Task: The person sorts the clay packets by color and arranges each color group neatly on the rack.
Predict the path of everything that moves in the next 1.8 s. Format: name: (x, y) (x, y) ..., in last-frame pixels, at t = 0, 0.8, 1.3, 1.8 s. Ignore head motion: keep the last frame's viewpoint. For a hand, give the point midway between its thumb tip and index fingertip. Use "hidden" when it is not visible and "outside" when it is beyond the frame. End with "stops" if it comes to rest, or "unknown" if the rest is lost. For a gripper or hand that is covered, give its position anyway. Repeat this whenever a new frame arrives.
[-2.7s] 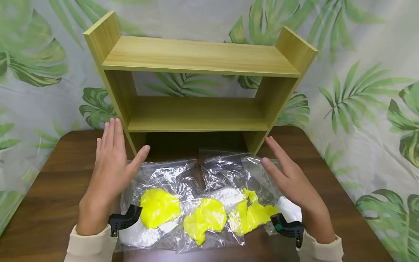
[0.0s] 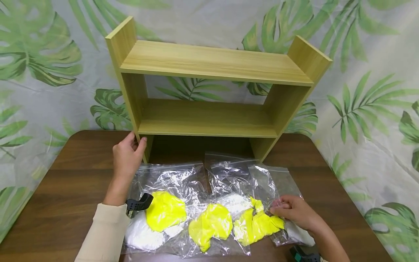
bag of ragged yellow clay: (257, 222) (262, 216) (262, 217) (269, 211)
left hand: (147, 137) (147, 126) (146, 130) (145, 131)
right hand: (273, 207) (273, 200) (271, 203) (280, 197)

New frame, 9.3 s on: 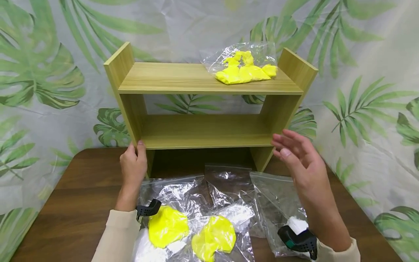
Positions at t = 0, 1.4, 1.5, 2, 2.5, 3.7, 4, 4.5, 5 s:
bag of lobed yellow clay: (214, 237) (214, 237) (214, 237) (214, 237) (212, 237) (235, 206) (236, 191) (236, 166) (234, 130)
right hand: (284, 141) (249, 211) (247, 213) (237, 224) (232, 217) (244, 190) (245, 176) (248, 149) (253, 112)

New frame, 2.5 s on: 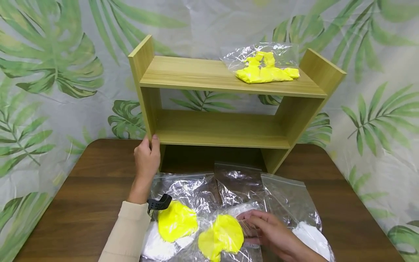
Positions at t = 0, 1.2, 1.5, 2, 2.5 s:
bag of lobed yellow clay: (221, 236) (247, 207) (250, 193) (253, 168) (256, 131)
right hand: (243, 217) (258, 191) (260, 178) (268, 151) (278, 114)

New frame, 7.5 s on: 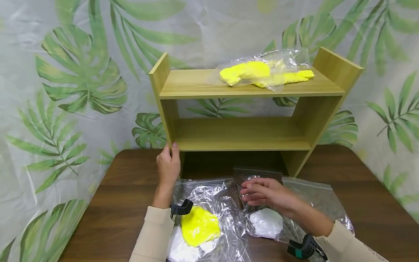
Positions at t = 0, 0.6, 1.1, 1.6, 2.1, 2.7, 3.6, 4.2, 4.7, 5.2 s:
bag of round yellow clay: (200, 226) (200, 226) (200, 226) (200, 226) (208, 224) (214, 224) (217, 221) (221, 211) (224, 201) (224, 193)
right hand: (247, 186) (240, 205) (236, 209) (234, 216) (235, 210) (228, 214) (229, 209) (234, 202) (239, 191) (248, 194)

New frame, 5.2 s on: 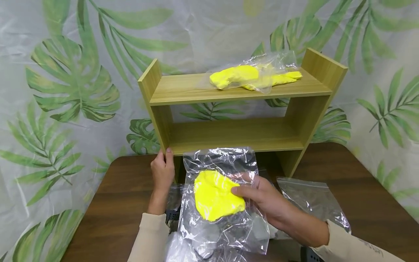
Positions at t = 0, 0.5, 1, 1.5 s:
bag of round yellow clay: (218, 195) (218, 173) (222, 150) (215, 104)
right hand: (241, 195) (241, 173) (240, 139) (236, 98)

